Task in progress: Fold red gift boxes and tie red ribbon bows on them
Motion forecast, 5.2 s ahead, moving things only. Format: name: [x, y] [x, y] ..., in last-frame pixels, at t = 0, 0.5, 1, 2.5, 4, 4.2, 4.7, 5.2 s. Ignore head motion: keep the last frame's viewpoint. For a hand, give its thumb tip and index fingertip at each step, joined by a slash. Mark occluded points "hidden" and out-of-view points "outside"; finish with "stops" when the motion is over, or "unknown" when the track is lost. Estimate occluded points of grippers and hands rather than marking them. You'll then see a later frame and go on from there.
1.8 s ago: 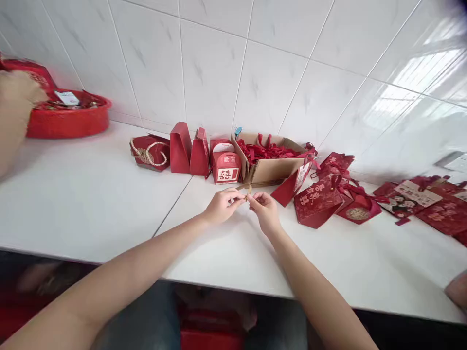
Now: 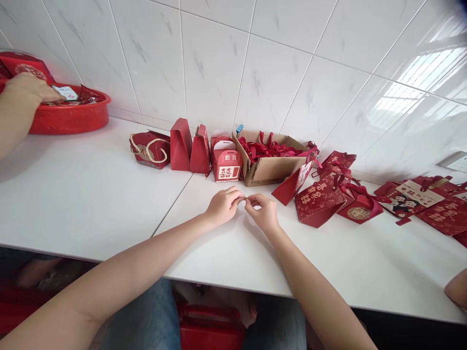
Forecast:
gold ribbon strap: [244, 197] [244, 195] [249, 211] [240, 221] [236, 209] [238, 211] [245, 212] [241, 215]
red floral gift box with gold lettering: [201, 152] [201, 152] [201, 152] [201, 152] [196, 142] [208, 152] [243, 199] [238, 207]
left hand: [241, 197]/[244, 202] [243, 199]/[245, 203] [250, 202]/[244, 209] [248, 203]/[237, 211] [186, 130]/[180, 125] [197, 132]/[187, 122] [233, 187]/[233, 173] [236, 188]/[230, 188]

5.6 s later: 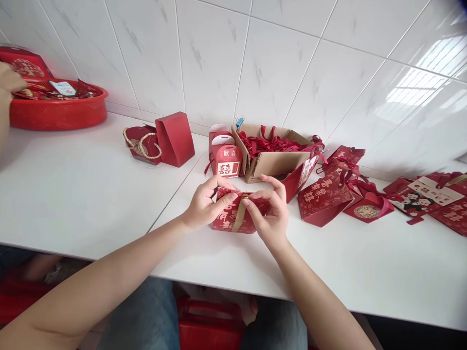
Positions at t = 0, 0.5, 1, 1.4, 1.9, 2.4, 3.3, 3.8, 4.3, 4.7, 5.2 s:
gold ribbon strap: [239, 215] [237, 198] [230, 190] [230, 189] [224, 185] [217, 187] [220, 196] [219, 197] [220, 197] [220, 198] [227, 196]
red floral gift box with gold lettering: [236, 210] [235, 203] [242, 204] [240, 197] [240, 190] [236, 191] [240, 191] [239, 192] stops
left hand: [238, 195]/[232, 194] [246, 215]/[234, 195] [234, 195]/[222, 185] [233, 193]/[218, 171] [226, 183]/[225, 181] [216, 173]/[213, 175] [238, 197]/[237, 201] [238, 198]/[239, 202] [237, 196]/[239, 199] [236, 203]/[240, 203] [218, 195]/[230, 187]
right hand: [247, 201]/[254, 197] [248, 203]/[248, 205] [252, 202]/[256, 204] [253, 204]/[254, 204] [248, 202]/[248, 202] [241, 205]/[238, 205] [239, 208]/[235, 208] [239, 209]/[237, 207] [239, 208]/[236, 207] [238, 209]/[242, 203] [245, 204]/[244, 202]

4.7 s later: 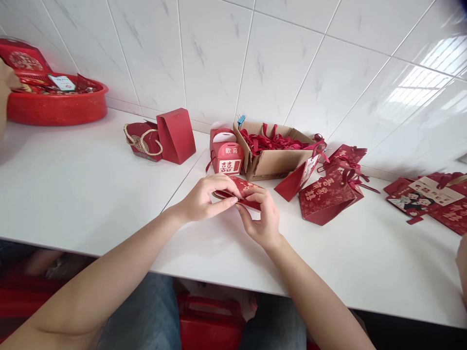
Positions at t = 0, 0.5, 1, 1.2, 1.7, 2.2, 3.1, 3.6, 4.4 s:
gold ribbon strap: [222, 195] [229, 193] [232, 193] [234, 198] [239, 209] [238, 208] [238, 212] [241, 210] [257, 201]
red floral gift box with gold lettering: [242, 190] [239, 188] [241, 187] [239, 187] [242, 188] [245, 189] [247, 190] [246, 190] [244, 203]
left hand: [238, 200]/[242, 200] [220, 192]/[232, 184] [222, 190]/[230, 187] [226, 197]/[234, 198] [233, 205]/[243, 208] [237, 205]/[239, 202] [238, 206]/[245, 199] [239, 200]/[239, 202] [242, 203]/[240, 177]
right hand: [240, 206]/[244, 200] [247, 201]/[246, 199] [247, 201]/[249, 198] [245, 202]/[246, 199] [244, 204]/[243, 199] [243, 205]/[244, 197] [249, 203]/[244, 206] [251, 203]/[246, 207] [255, 203]/[255, 203]

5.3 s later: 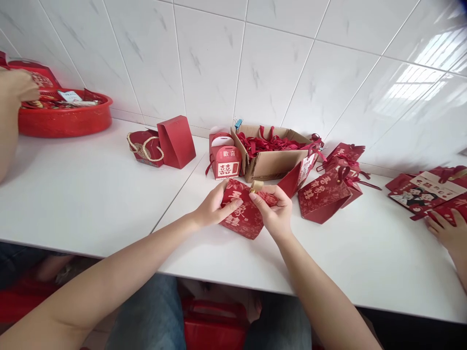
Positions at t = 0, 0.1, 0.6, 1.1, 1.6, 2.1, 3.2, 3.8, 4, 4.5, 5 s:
gold ribbon strap: [257, 187] [265, 179] [271, 156] [292, 157] [321, 157] [328, 158] stops
red floral gift box with gold lettering: [244, 210] [250, 201] [262, 181] [279, 182] [308, 179] stops
plain red gift box: [177, 142] [177, 142] [177, 142] [177, 142] [177, 141] [178, 140] [184, 143] stops
cardboard box of red ribbons: [271, 153] [271, 153] [271, 153] [271, 153] [271, 153] [271, 153] [275, 147] [278, 146] [278, 145] [276, 143] [268, 147]
red gift box with white card and bow: [298, 175] [298, 175] [298, 175] [298, 175] [332, 168] [332, 170] hidden hidden hidden hidden hidden
red floral gift box with red bow: [323, 197] [323, 197] [323, 197] [323, 197] [336, 201] [337, 201] [334, 198] [340, 200] stops
left hand: [241, 202]/[242, 185] [242, 200]/[238, 177] [241, 205]/[239, 180] [239, 209]/[241, 184] [189, 167]/[177, 156] [182, 155]/[161, 145] [191, 161]/[175, 152] stops
right hand: [253, 194]/[257, 194] [262, 186]/[266, 187] [254, 193]/[276, 170] [275, 190]/[292, 175] [298, 187]/[328, 175] [282, 182]/[306, 165] [266, 170]/[259, 164] [259, 168]/[263, 151] [258, 170]/[266, 155] [279, 146]/[282, 140] [280, 149]/[279, 146]

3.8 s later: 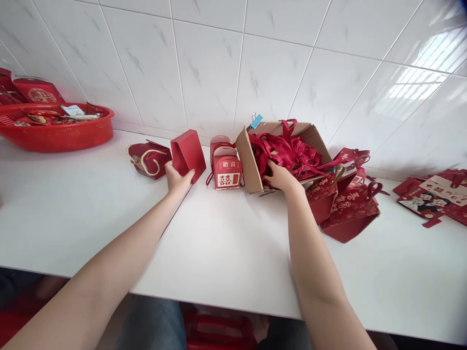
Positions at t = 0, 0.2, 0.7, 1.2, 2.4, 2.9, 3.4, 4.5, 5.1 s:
plain red gift box: [188, 156] [188, 156] [188, 156] [188, 156] [187, 155] [167, 142] [248, 208] [231, 229] [236, 227]
white printed wedding card: hidden hidden [270, 159] [271, 163] [283, 197] [301, 183] [347, 148] [265, 205] [258, 204]
cardboard box of red ribbons: [282, 156] [282, 155] [280, 154] [272, 160] stops
left hand: [193, 172]/[177, 163] [193, 172]/[177, 163] [194, 172]/[177, 163] [194, 172]/[178, 163] [194, 172]/[178, 163] [174, 158]/[155, 151] [238, 210]/[234, 188] [241, 195]/[243, 191] [246, 204]/[243, 184]
right hand: [262, 178]/[266, 159] [262, 179]/[269, 163] [282, 155]/[285, 148] [284, 158]/[282, 154] [272, 198]/[281, 189] unknown

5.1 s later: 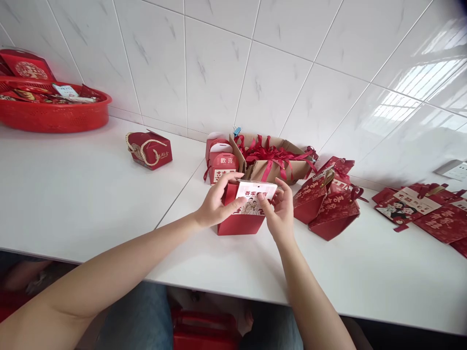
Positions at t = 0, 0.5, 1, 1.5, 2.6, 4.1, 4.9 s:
plain red gift box: [241, 211] [242, 214] [242, 213] [242, 213] [242, 215] [241, 227] [249, 201]
white printed wedding card: [255, 198] [251, 202] [249, 203] [248, 204] [247, 207] [246, 212] [251, 201]
left hand: [245, 197]/[243, 178] [242, 191]/[240, 188] [241, 192]/[240, 187] [239, 191]/[239, 185] [246, 199]/[251, 193] [249, 195]/[247, 197] [248, 208]/[243, 204]
right hand: [261, 195]/[275, 180] [258, 198]/[270, 187] [254, 201]/[263, 191] [253, 202]/[260, 193] [252, 201]/[262, 200] [255, 202]/[264, 206] [258, 209]/[263, 207]

